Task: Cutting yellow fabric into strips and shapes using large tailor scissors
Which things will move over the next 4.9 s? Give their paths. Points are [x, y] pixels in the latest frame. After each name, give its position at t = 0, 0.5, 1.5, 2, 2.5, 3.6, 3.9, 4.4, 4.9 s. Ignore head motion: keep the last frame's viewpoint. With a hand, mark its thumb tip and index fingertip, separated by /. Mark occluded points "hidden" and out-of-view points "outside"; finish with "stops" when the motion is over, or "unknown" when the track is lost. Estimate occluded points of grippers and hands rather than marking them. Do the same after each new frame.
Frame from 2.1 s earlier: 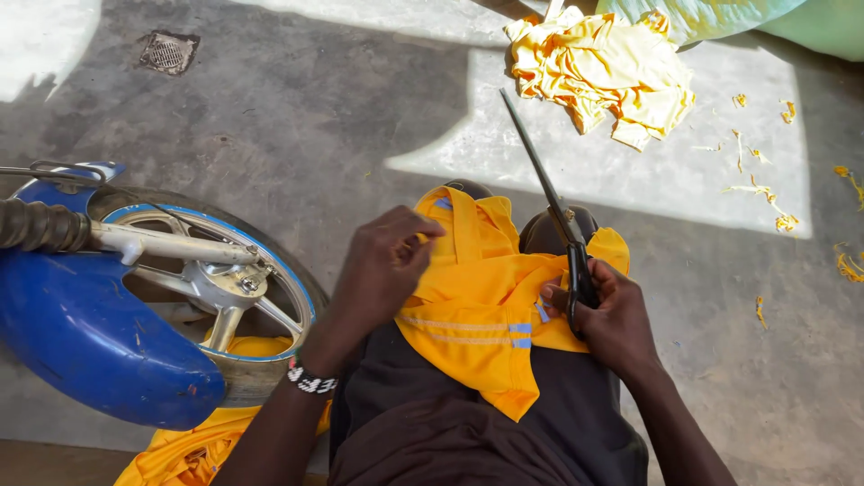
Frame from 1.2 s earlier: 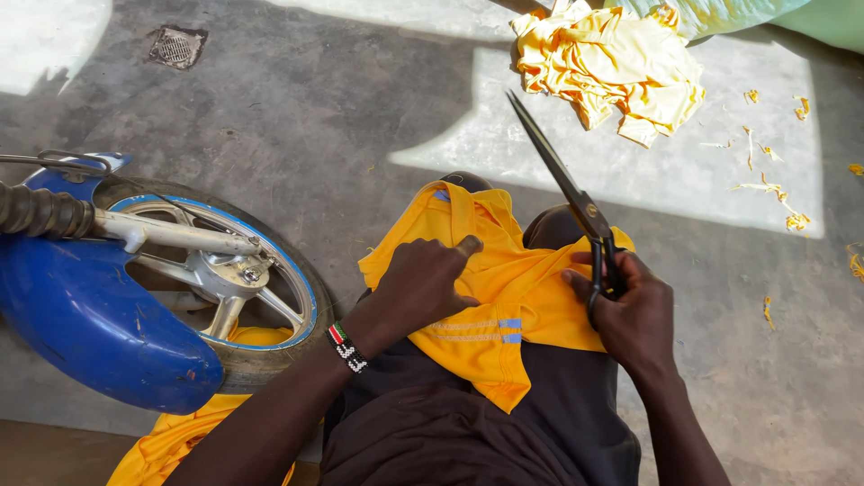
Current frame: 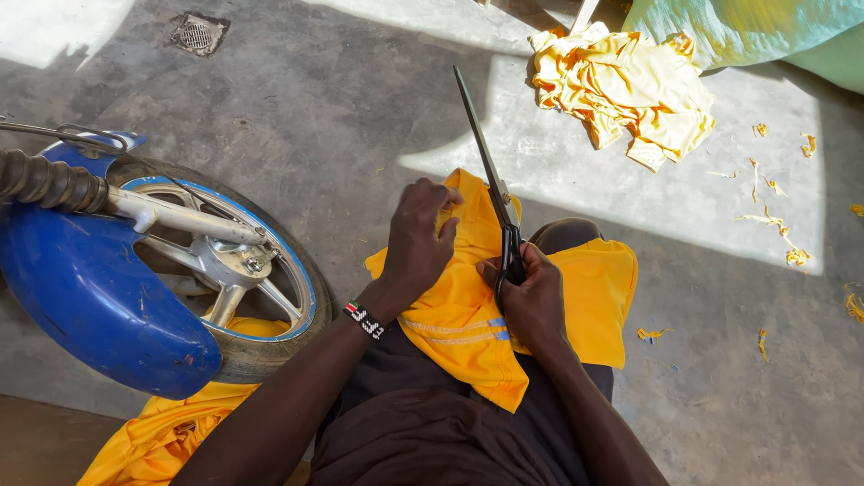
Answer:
large black-handled tailor scissors: [498, 197] [526, 228] [566, 275] [590, 284] [585, 290] [574, 251] [559, 253] [557, 247] [433, 174]
yellow shirt with pale stripes: [479, 297] [486, 290] [493, 297] [496, 300] [494, 298] [501, 300] [500, 297] [507, 300] [489, 307]
left hand: [455, 221]/[458, 206] [461, 235]/[469, 236] [462, 248]/[466, 250] [456, 246]/[466, 254] [455, 241]/[461, 246] [482, 273]/[490, 246] [471, 251]/[479, 243] [478, 284]/[490, 282] [425, 238]/[432, 211]
right hand: [476, 263]/[495, 267] [534, 294]/[555, 288] [626, 339]/[647, 339] [614, 356]/[663, 345] [613, 358]/[667, 354] [579, 319]/[627, 332] [563, 320]/[613, 333] [557, 311]/[604, 325] [446, 233]/[469, 231]

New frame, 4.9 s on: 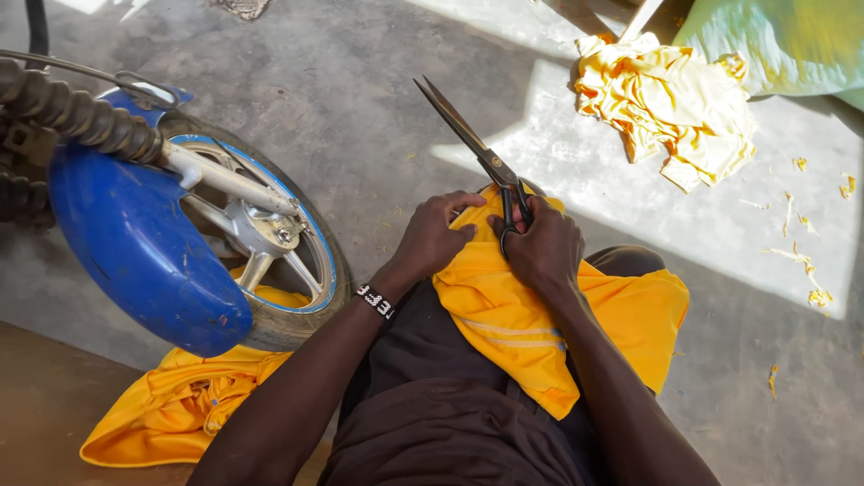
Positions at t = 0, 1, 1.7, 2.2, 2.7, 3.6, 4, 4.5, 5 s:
large black-handled tailor scissors: [491, 163] [523, 193] [580, 254] [567, 251] [577, 258] [560, 249] [538, 208] [479, 195] [496, 193]
left hand: [472, 226]/[482, 200] [507, 203]/[515, 200] [470, 185]/[479, 191] [480, 193]/[487, 196] [457, 199]/[456, 182] [474, 201]/[479, 197] [406, 203]/[397, 207] [469, 240]/[474, 223] [455, 246]/[472, 222]
right hand: [496, 224]/[519, 225] [538, 262]/[543, 261] [597, 317]/[629, 313] [594, 315]/[622, 307] [587, 322]/[624, 322] [594, 318]/[620, 303] [539, 276]/[563, 273] [471, 272]/[492, 269] [480, 258]/[504, 272]

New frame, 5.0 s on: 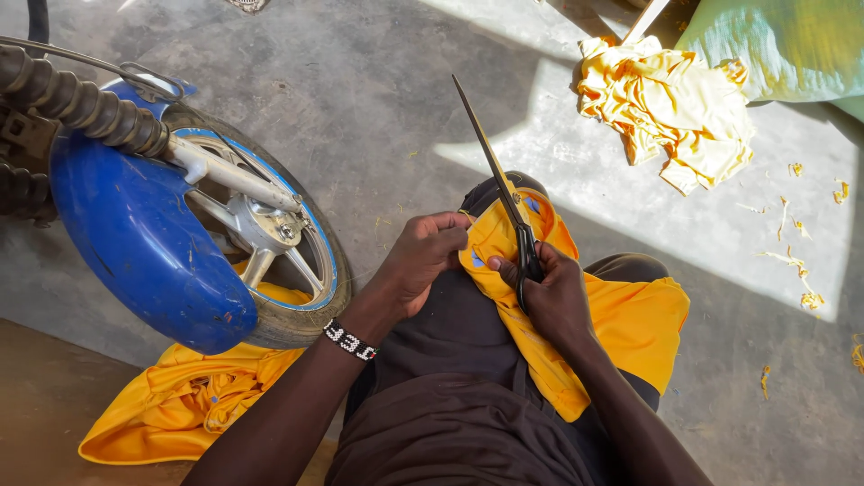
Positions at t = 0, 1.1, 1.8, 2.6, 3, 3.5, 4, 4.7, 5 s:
large black-handled tailor scissors: [509, 197] [560, 266] [576, 239] [750, 255] outside [628, 233] [648, 245] [595, 226] [575, 226]
yellow shirt with pale stripes: [547, 304] [545, 300] [551, 297] [643, 337] [719, 341] [608, 298] [616, 297] [588, 267] [609, 264]
left hand: [467, 249]/[484, 225] [466, 221]/[469, 220] [455, 216]/[435, 187] [579, 278]/[610, 238] [623, 254]/[626, 252] [496, 203]/[475, 185] [503, 200]/[502, 208] [491, 224]/[482, 243] [499, 209]/[502, 229]
right hand: [492, 262]/[515, 276] [618, 339]/[634, 318] [587, 305]/[617, 303] [696, 317]/[703, 311] [821, 291]/[841, 310] [602, 323]/[634, 303] [642, 334]/[656, 323] [577, 303]/[605, 292] [570, 296]/[593, 294]

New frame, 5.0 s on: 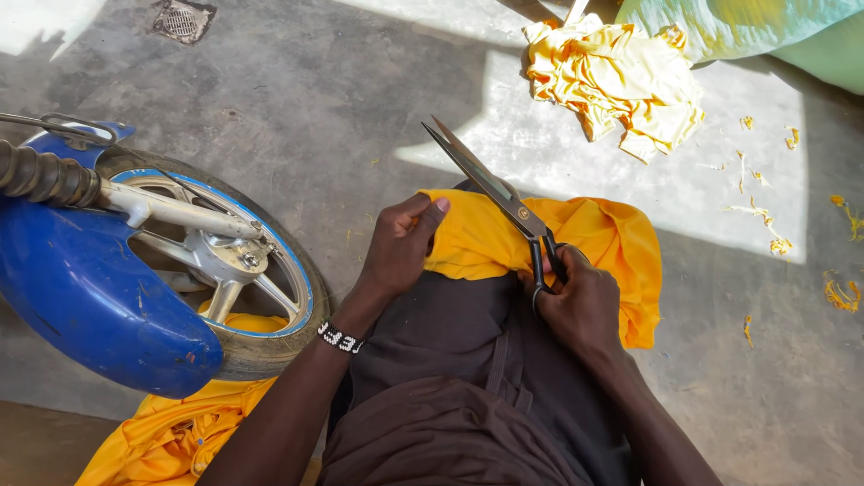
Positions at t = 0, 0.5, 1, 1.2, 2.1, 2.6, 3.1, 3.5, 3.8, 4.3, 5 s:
large black-handled tailor scissors: [517, 211] [518, 173] [532, 183] [523, 187] [575, 157] [526, 176] [558, 222] [613, 297] [605, 296] [609, 290] [577, 280]
yellow shirt with pale stripes: [553, 243] [557, 240] [572, 244] [576, 245] [548, 244] [567, 245] [546, 250] [568, 250] [571, 248] [575, 247] [566, 245]
left hand: [439, 205]/[446, 225] [412, 194]/[403, 181] [507, 249]/[514, 242] [510, 248]/[515, 236] [489, 209]/[499, 219] [491, 244]/[504, 241] [485, 233]/[489, 236] [490, 232]/[492, 237] [498, 238]/[498, 243] [484, 222]/[488, 230] [463, 215]/[470, 219]
right hand: [523, 280]/[545, 274] [505, 241]/[522, 241] [525, 241]/[539, 232] [523, 240]/[537, 233] [548, 237]/[565, 230] [507, 236]/[520, 242] [567, 296]/[600, 291] [631, 373]/[695, 371] [631, 370]/[692, 365] [643, 362]/[687, 358] [622, 343]/[648, 336]

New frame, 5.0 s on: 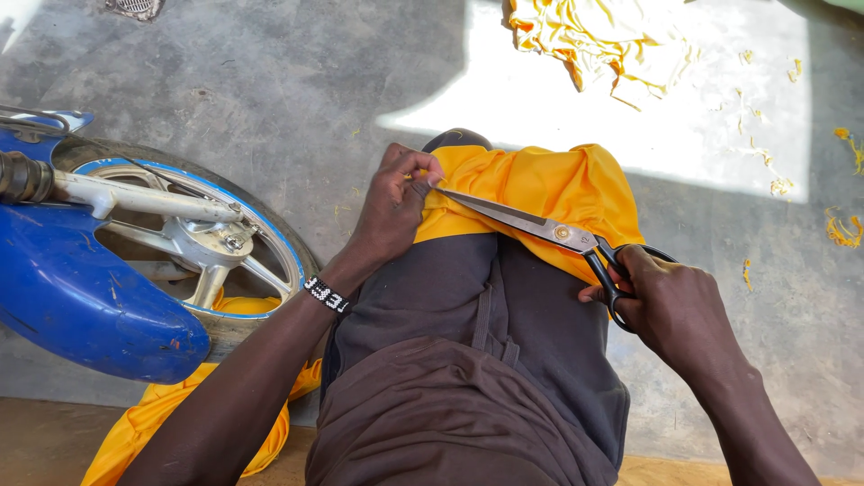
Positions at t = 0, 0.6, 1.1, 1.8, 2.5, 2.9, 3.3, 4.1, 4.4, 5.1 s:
large black-handled tailor scissors: [558, 232] [476, 185] [491, 196] [488, 217] [516, 217] [531, 221] [525, 221] [528, 225] [525, 227] [506, 207]
yellow shirt with pale stripes: [540, 196] [514, 193] [516, 201] [518, 200] [518, 198] [521, 199] [522, 200] [522, 200] [522, 199] [509, 195]
left hand: [430, 172]/[438, 176] [387, 178]/[391, 193] [389, 171]/[398, 145] [398, 227]/[404, 202] [387, 191]/[390, 203] [387, 195]/[391, 203] [391, 196]/[391, 204] [386, 196]/[390, 201] [384, 194]/[390, 200] [384, 188]/[391, 197]
right hand: [606, 293]/[632, 284] [490, 262]/[529, 247] [501, 270]/[537, 260] [509, 286]/[541, 272] [541, 282]/[586, 273] [562, 288]/[619, 275] [594, 279]/[607, 266] [560, 293]/[618, 271] [560, 293]/[618, 268] [559, 266]/[604, 240]

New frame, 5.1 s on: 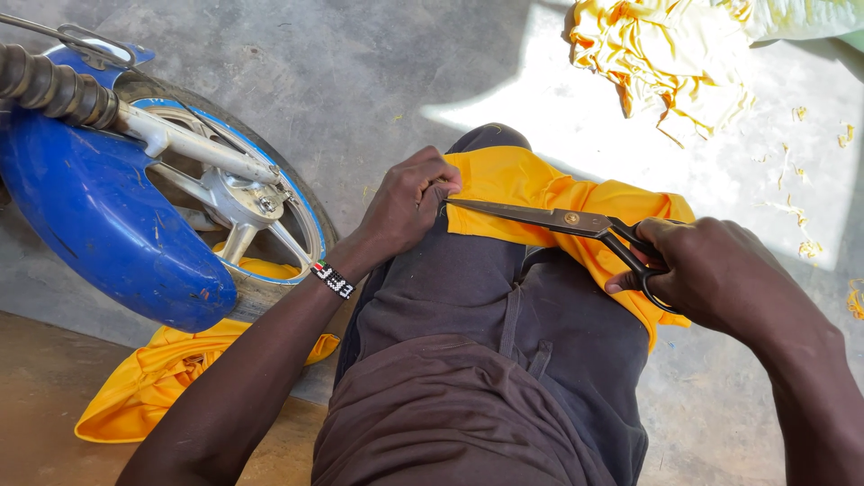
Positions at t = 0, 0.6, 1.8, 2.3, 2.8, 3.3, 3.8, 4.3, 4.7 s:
large black-handled tailor scissors: [567, 220] [599, 235] [558, 215] [586, 239] [574, 238] [575, 221] [488, 147] [524, 120] [543, 111]
yellow shirt with pale stripes: [570, 209] [575, 215] [572, 213] [580, 217] [578, 212] [573, 214] [585, 232] [600, 227] [601, 225]
left hand: [452, 179]/[456, 190] [423, 184]/[432, 157] [427, 180]/[433, 170] [461, 192]/[465, 191] [446, 183]/[448, 188] [415, 171]/[423, 167] [468, 221]/[471, 220] [476, 183]/[500, 136] [480, 192]/[491, 169]
right hand: [612, 289]/[664, 271] [621, 309]/[683, 294] [579, 273]/[625, 267] [615, 308]/[664, 307] [604, 304]/[654, 294] [588, 286]/[642, 293] [464, 227]/[486, 218] [501, 202]/[521, 203] [500, 187]/[525, 191]

